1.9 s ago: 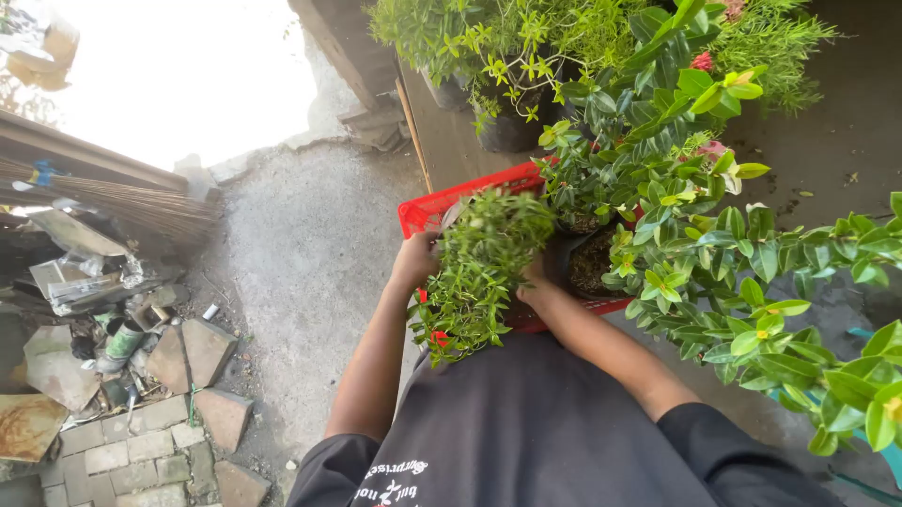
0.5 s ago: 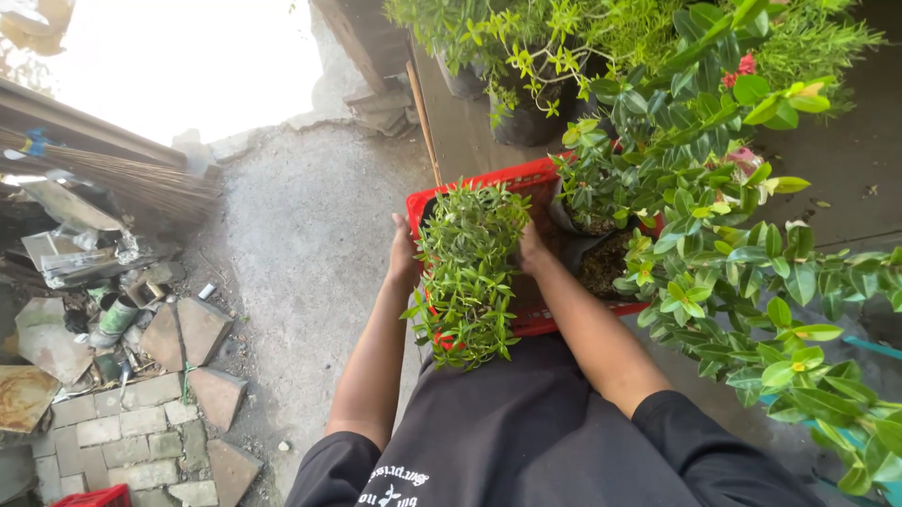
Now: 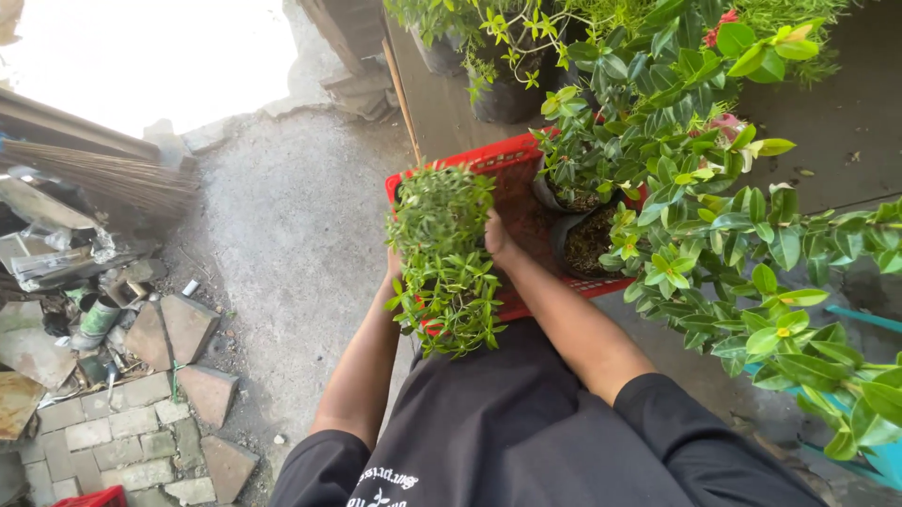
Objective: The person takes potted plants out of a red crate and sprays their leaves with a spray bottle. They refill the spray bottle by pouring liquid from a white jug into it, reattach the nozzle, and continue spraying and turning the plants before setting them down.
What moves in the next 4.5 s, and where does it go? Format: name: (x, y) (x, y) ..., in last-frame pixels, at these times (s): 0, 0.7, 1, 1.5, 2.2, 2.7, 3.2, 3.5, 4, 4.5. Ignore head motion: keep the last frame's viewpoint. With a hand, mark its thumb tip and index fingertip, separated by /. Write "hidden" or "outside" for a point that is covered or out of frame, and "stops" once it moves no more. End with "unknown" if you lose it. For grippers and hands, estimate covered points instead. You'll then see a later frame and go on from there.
potted plant with small grey-green leaves: (441, 214) (447, 193) (455, 169) stops
white plastic spray bottle body: hidden hidden hidden hidden hidden (679, 99) (720, 111) (721, 98) outside outside
white and pink trigger spray head with tube: hidden hidden hidden hidden hidden (668, 60) (704, 83) (713, 83) outside outside
left hand: (410, 228)/(422, 222) (390, 211)/(425, 212) (388, 241)/(414, 240) (429, 306)/(424, 306) (470, 325)/(459, 332) (570, 276)/(555, 285) (694, 238)/(673, 251) (719, 214)/(700, 221) (827, 157)/(796, 184) outside
right hand: (476, 203)/(463, 199) (504, 183)/(470, 185) (503, 237)/(502, 216) (514, 217)/(534, 192) (614, 288)/(613, 273) (784, 199)/(778, 192) (768, 125)/(791, 52) (764, 94)/(770, 35) outside outside

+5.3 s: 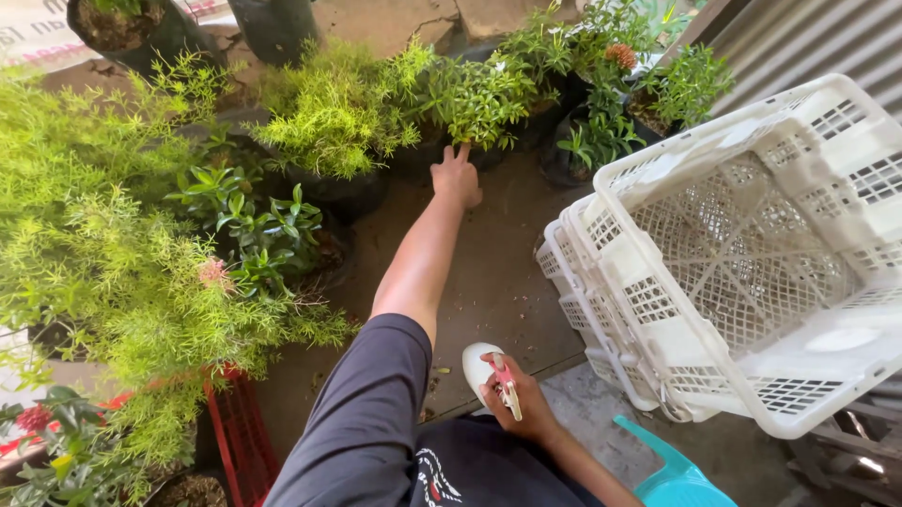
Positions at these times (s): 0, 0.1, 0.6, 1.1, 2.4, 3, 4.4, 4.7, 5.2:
white plastic spray bottle body: (483, 370) (485, 371) (492, 367) (493, 370) outside outside outside outside outside
white and pink trigger spray head with tube: (506, 386) (507, 387) (537, 353) (532, 339) (407, 481) (407, 494) (404, 484) (412, 477) (411, 487)
small potted plant with a white flower: (485, 104) (486, 106) (487, 149) (423, 263) (339, 439) stops
left hand: (477, 196)/(465, 177) (486, 195)/(467, 173) (492, 224)/(463, 218) (435, 331)/(397, 341) outside/(299, 506) (347, 475)/(335, 429) (340, 459)/(328, 431) (355, 452)/(342, 413) (343, 437)/(332, 406)
right hand: (484, 391)/(484, 360) (486, 391)/(485, 361) (510, 357)/(511, 336) (504, 339)/(510, 327) outside/(374, 497) outside outside/(389, 503) (369, 505)/(399, 493) outside/(392, 501)

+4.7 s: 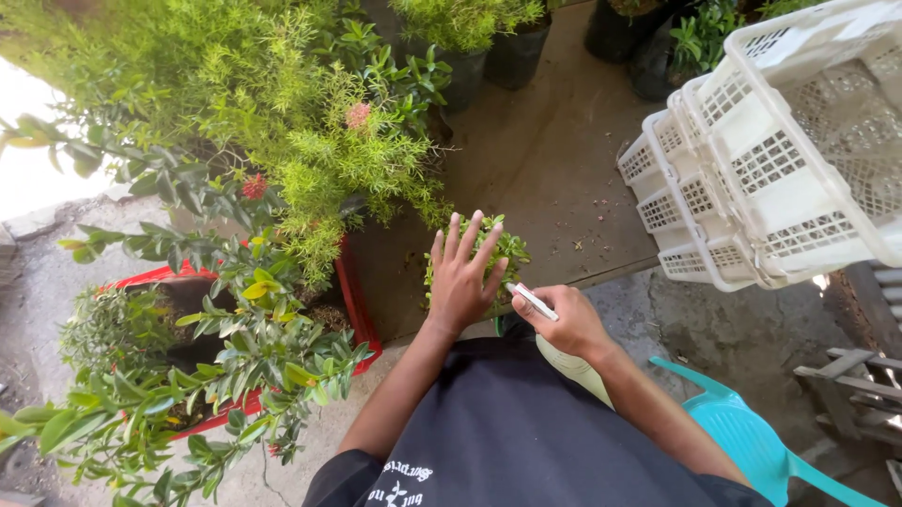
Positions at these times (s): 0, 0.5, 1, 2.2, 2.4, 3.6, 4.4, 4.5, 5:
white plastic spray bottle body: (572, 363) (579, 370) (575, 365) (579, 363) (575, 365) (543, 375) (573, 371) (568, 368) (541, 381)
white and pink trigger spray head with tube: (534, 301) (540, 301) (536, 292) (545, 285) (535, 290) (490, 322) (482, 357) (478, 352) (497, 333)
left hand: (503, 261)/(498, 225) (489, 253)/(481, 226) (498, 296)/(483, 244) (453, 257)/(447, 241) (467, 286)/(449, 250) (411, 257)/(485, 237) (382, 264)/(458, 232) (381, 262)/(466, 235) (367, 259)/(439, 223)
right hand: (515, 302)/(527, 308) (519, 304)/(528, 306) (516, 292)/(537, 320) (527, 283)/(538, 309) (516, 286)/(522, 304) (469, 333)/(491, 333) (464, 379)/(478, 353) (457, 376)/(474, 356) (476, 351)/(489, 340)

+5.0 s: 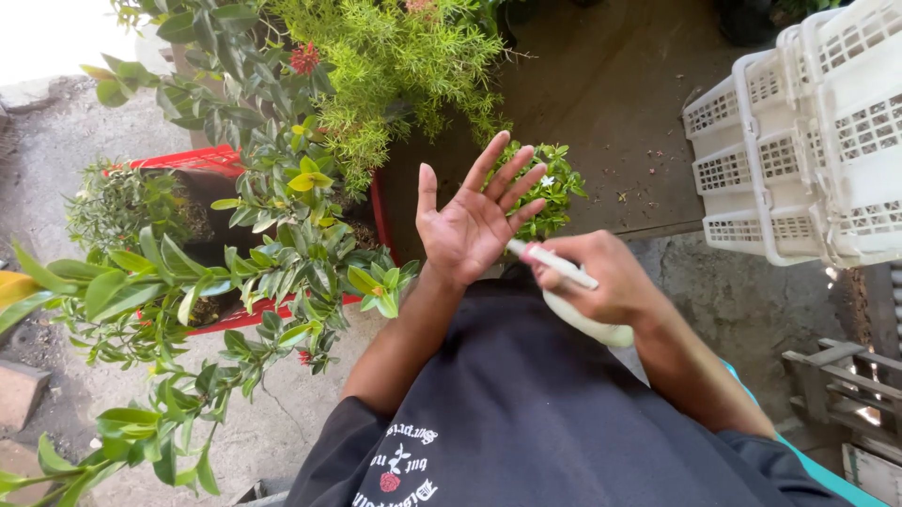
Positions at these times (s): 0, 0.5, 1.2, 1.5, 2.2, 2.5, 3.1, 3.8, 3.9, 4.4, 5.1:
white plastic spray bottle body: (592, 318) (582, 284) (606, 275) (600, 235) (588, 216) (591, 224) (580, 204) (558, 136) (549, 140) (538, 122) (626, 91)
white and pink trigger spray head with tube: (551, 263) (593, 233) (575, 206) (569, 162) (496, 180) (504, 137) (522, 66) (480, 77) (477, 88) (479, 90) (418, 89)
left hand: (419, 163)/(505, 134) (451, 167)/(533, 159) (587, 283)/(609, 240) (577, 235)/(601, 213) (578, 185)/(583, 207) (597, 175)/(595, 197) (624, 94)/(607, 131) (544, 63)/(538, 90) (539, 71)/(533, 96) (550, 56)/(549, 89) (477, 16)/(480, 46)
right hand: (528, 278)/(539, 270) (579, 257)/(562, 244) (625, 309)/(595, 178) (585, 296)/(578, 197) (555, 257)/(601, 177) (594, 272)/(594, 187) (595, 270)/(560, 182) (535, 157)/(557, 121) (536, 143)/(553, 112) (520, 146)/(535, 102) (601, 119)/(655, 73)

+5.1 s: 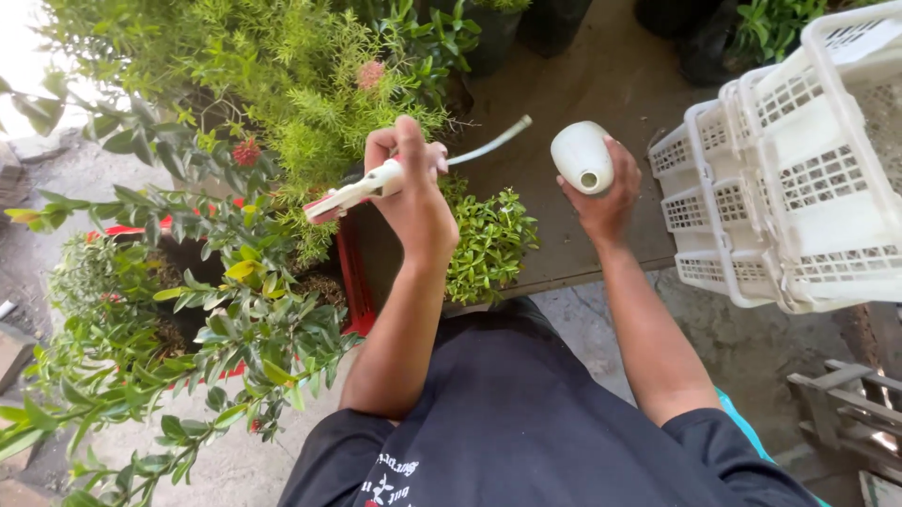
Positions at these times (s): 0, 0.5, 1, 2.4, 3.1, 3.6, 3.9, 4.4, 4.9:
white plastic spray bottle body: (582, 155) (611, 129) (587, 134) (572, 180) (553, 207) (467, 249) (456, 264) (463, 258) (478, 217)
white and pink trigger spray head with tube: (352, 194) (454, 179) (468, 197) (487, 162) (440, 183) (416, 230) (411, 234) (394, 236) (374, 260)
left hand: (404, 127)/(413, 148) (513, 176)/(525, 169) (510, 192)/(531, 188) (529, 192)/(510, 161) (519, 248)/(492, 220) (466, 281)/(429, 228) (451, 296)/(412, 257) (459, 294)/(419, 240) (465, 267)/(431, 244)
right hand: (560, 180)/(607, 139) (569, 173)/(607, 135) (540, 180)/(546, 162) (549, 202)/(612, 149) (600, 221)/(586, 153) (538, 135)/(516, 138) (512, 145)/(499, 144) (502, 143)/(508, 171) (510, 176)/(516, 177)

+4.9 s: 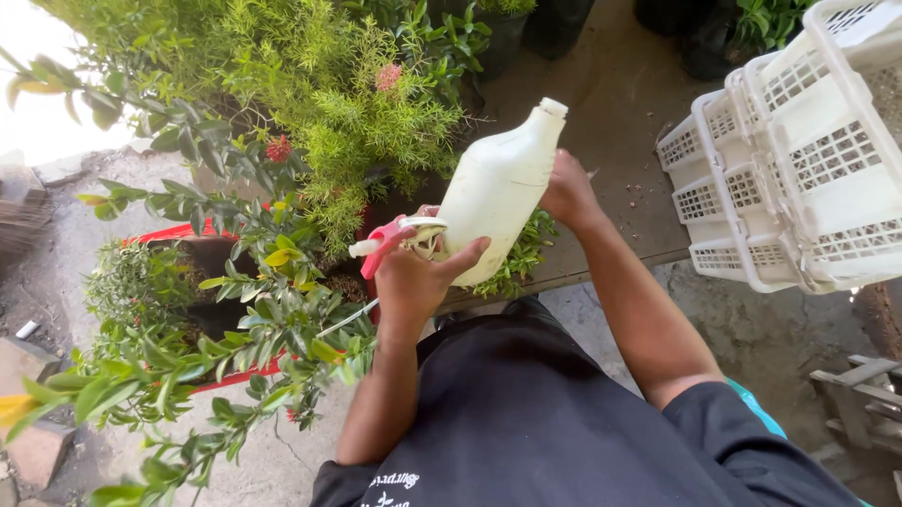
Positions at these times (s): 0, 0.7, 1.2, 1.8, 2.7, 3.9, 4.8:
white plastic spray bottle body: (496, 194) (556, 155) (548, 161) (550, 161) (546, 161) (560, 159) (573, 159)
white and pink trigger spray head with tube: (399, 238) (409, 149) (320, 118) (276, 110) (407, 50) (499, 80) (500, 47)
left hand: (486, 242)/(452, 223) (473, 147)/(473, 131) (466, 77)/(444, 40) (419, 73)/(403, 41) (503, 58)/(504, 48) (576, 93)/(539, 68) (568, 100)/(528, 67)
right hand: (522, 167)/(527, 170) (544, 197)/(594, 126) (535, 200)/(580, 137) (538, 196)/(582, 136) (528, 198)/(575, 133) (520, 185)/(574, 128) (534, 180)/(595, 138)

